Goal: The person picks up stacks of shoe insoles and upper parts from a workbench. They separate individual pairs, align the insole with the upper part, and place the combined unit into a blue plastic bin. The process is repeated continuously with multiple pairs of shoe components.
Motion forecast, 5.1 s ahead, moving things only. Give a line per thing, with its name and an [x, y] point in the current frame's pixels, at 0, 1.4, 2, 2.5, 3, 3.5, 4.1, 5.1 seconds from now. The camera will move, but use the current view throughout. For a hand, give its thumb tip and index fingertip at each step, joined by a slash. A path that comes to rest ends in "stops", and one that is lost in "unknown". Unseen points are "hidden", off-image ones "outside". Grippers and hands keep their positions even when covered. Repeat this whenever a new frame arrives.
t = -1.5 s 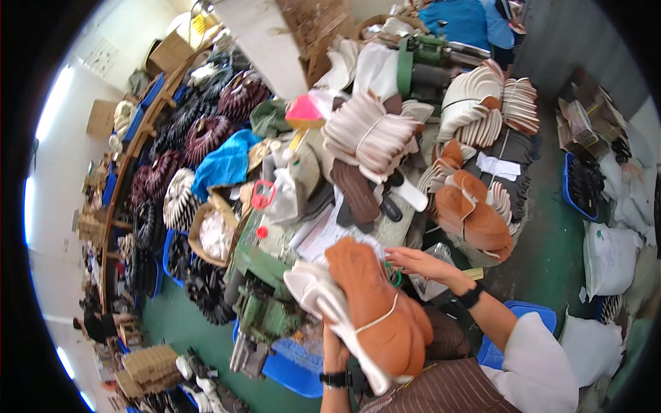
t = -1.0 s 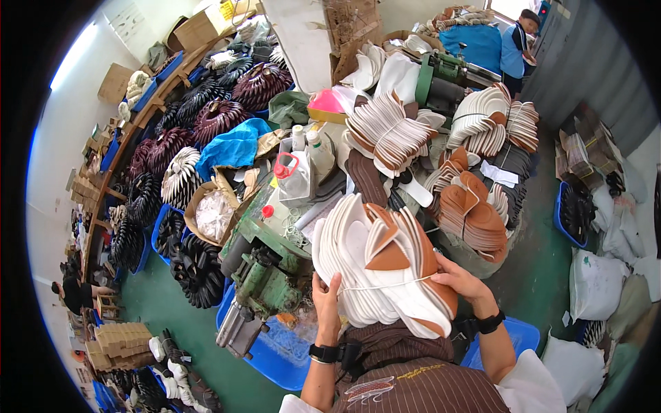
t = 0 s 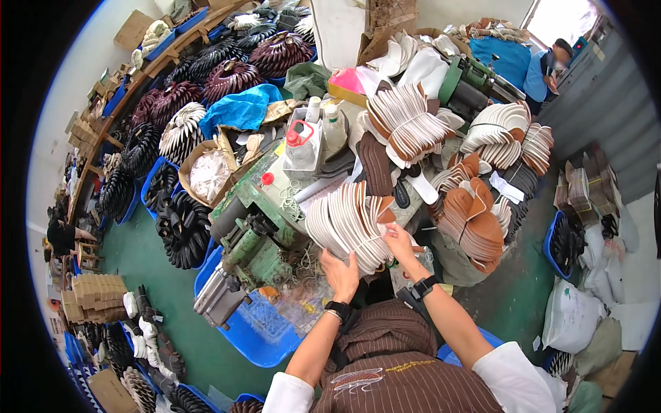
tied bundle of brown and white insoles: [353, 225] [350, 229] [348, 230] [349, 229] [351, 231] [348, 230] [351, 231] [323, 228]
left hand: [354, 255]/[328, 248] [386, 251]/[385, 231] [386, 251]/[384, 233] [386, 249]/[385, 231] [355, 225]/[343, 211] [345, 231]/[338, 223] [335, 247]/[323, 228] [355, 246]/[353, 229]
right hand: [380, 237]/[382, 229] [388, 205]/[393, 204] [386, 219]/[389, 218] [383, 201]/[383, 195] [368, 234]/[366, 221] [362, 227]/[365, 208] [348, 242]/[372, 200] [350, 235]/[368, 212]

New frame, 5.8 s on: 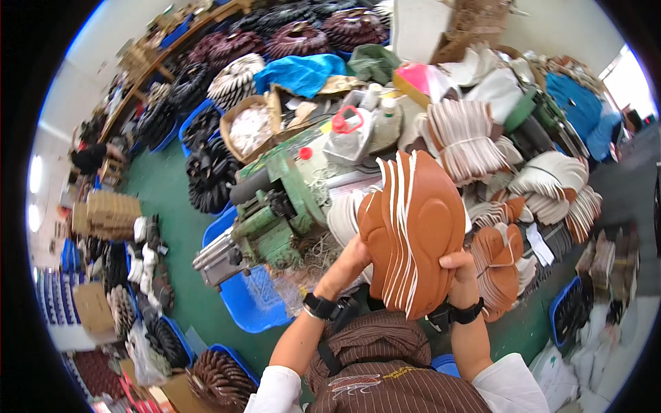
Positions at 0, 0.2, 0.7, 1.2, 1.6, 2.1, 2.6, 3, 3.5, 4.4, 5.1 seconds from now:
loose stack of brown insoles: [411, 232] [375, 239] [287, 292] [209, 342] [185, 353] [184, 322] [180, 303] [165, 302] [177, 304] [182, 327] [197, 304]
brown insole: hidden hidden hidden hidden hidden hidden hidden hidden hidden [235, 283] [184, 256]
left hand: [364, 243]/[384, 223] [356, 268]/[341, 232] [263, 319]/[251, 286] [216, 356]/[206, 335] [183, 358]/[182, 348] [185, 327]/[178, 319] [183, 311]/[168, 300] [167, 322]/[161, 301] [183, 327]/[171, 299] [165, 330]/[181, 315] [203, 314]/[191, 304]
right hand: [440, 261]/[422, 227] [406, 260]/[397, 226] [319, 327]/[315, 275] [244, 340]/[238, 312] [309, 258]/[317, 246] [324, 258]/[320, 255] [241, 309]/[249, 307] [176, 324]/[171, 287] [193, 325]/[188, 305] [249, 287]/[250, 278] [207, 319]/[205, 296]

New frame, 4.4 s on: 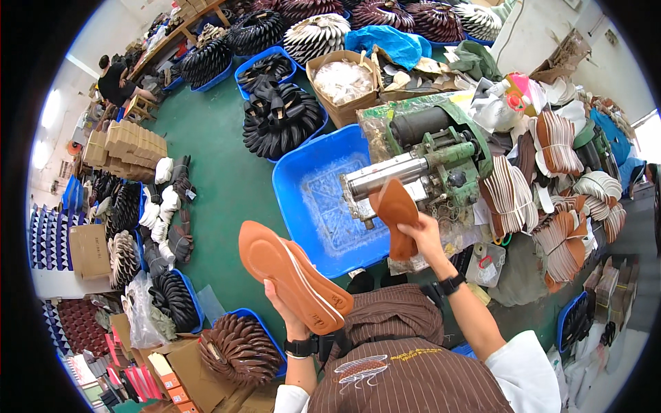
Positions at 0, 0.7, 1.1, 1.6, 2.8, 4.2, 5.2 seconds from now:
loose stack of brown insoles: [292, 277] [337, 241] [340, 237] [316, 255] [347, 246] [336, 257] [340, 263]
brown insole: [399, 217] [357, 167] hidden hidden hidden hidden hidden
left hand: [262, 282]/[288, 260] [351, 254]/[307, 244] [357, 256]/[300, 243] [319, 262]/[301, 244] [364, 268]/[347, 249] [354, 271]/[344, 253] [359, 274]/[356, 255]
right hand: [400, 227]/[400, 217] [363, 260]/[363, 228] [359, 262]/[375, 221] [412, 254]/[417, 242] [371, 271]/[383, 239] [372, 259]/[373, 243] [369, 257]/[361, 249]

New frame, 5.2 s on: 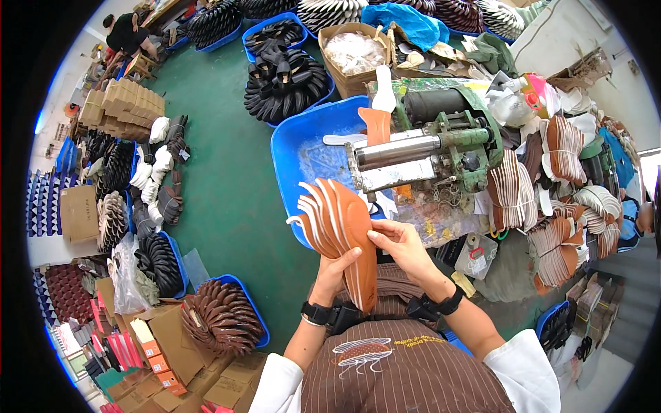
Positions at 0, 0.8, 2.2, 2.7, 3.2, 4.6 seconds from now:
loose stack of brown insoles: [339, 235] [350, 240] [362, 239] [341, 242] [319, 247] [338, 252]
left hand: [358, 250]/[356, 229] [360, 245]/[356, 219] [375, 251]/[363, 216] [356, 249]/[345, 220] [339, 252]/[332, 226] [358, 270]/[347, 233]
right hand: [372, 233]/[363, 224] [387, 240]/[384, 232] [407, 229]/[412, 228] [385, 228]/[378, 227] [379, 235]/[369, 238] [385, 226]/[390, 227]

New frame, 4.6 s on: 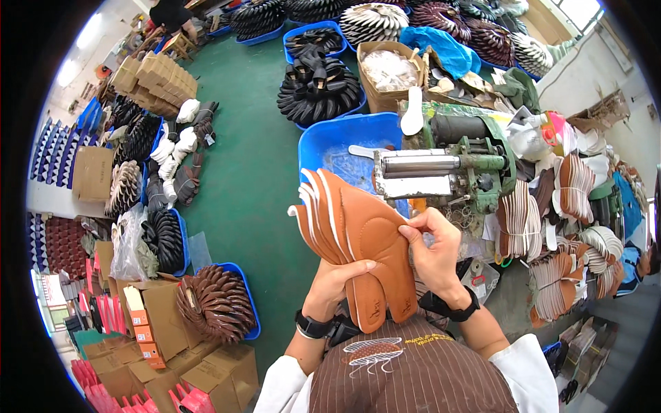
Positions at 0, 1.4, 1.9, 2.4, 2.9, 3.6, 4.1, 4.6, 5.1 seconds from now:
loose stack of brown insoles: [356, 243] [340, 232] [340, 214] [354, 223] [339, 227] [355, 224] [374, 224] [363, 232] [366, 234]
brown insole: hidden [422, 223] [406, 143] hidden hidden hidden hidden hidden hidden
brown insole: hidden hidden [381, 226] [412, 175] hidden hidden hidden hidden hidden
brown insole: hidden hidden hidden hidden hidden [422, 226] [408, 140] hidden hidden
left hand: [372, 261]/[366, 228] [322, 235]/[354, 216] [359, 230]/[360, 213] [359, 233]/[370, 219] [343, 217]/[351, 203] [365, 218]/[368, 212] [381, 220]/[370, 208] [372, 223]/[378, 218] [349, 214]/[365, 206]
right hand: [403, 224]/[407, 227] [430, 203]/[429, 200] [410, 218]/[400, 220] [401, 207]/[395, 209] [426, 214]/[432, 209] [429, 219]/[431, 217] [398, 226]/[397, 219] [406, 206]/[402, 207] [387, 237]/[386, 230]

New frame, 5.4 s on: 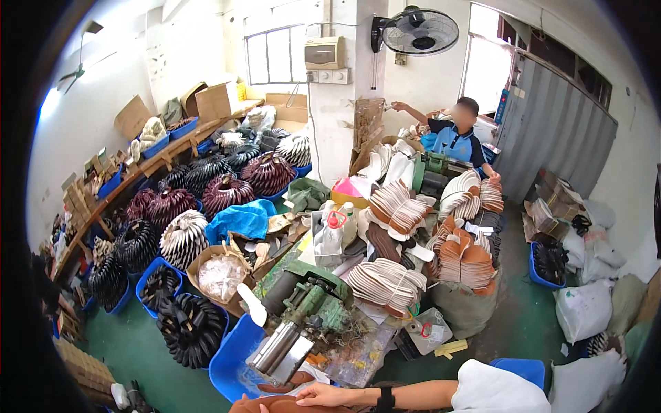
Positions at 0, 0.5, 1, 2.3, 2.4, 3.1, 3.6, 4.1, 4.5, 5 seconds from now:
loose stack of brown insoles: [279, 406] outside outside outside outside outside hidden hidden hidden hidden
brown insole: hidden [290, 398] [299, 362] hidden hidden hidden hidden hidden hidden hidden
brown insole: hidden hidden hidden [329, 375] [328, 378] [314, 367] hidden hidden hidden hidden
brown insole: hidden hidden hidden hidden hidden hidden outside [279, 409] [324, 377] [260, 339]
left hand: [260, 408]/[269, 403] outside outside/[263, 412] [282, 412]/[276, 404] [284, 412]/[279, 403] [277, 412]/[282, 400] [264, 410]/[265, 400] [255, 403]/[255, 394] [306, 385]/[319, 382] [307, 403]/[313, 400]
right hand: [300, 406]/[297, 405] [305, 394]/[301, 392] [308, 360]/[307, 357] [332, 371]/[332, 367] [334, 373]/[334, 371] [315, 362]/[315, 359] outside outside [351, 383]/[354, 386] [312, 367]/[327, 371]

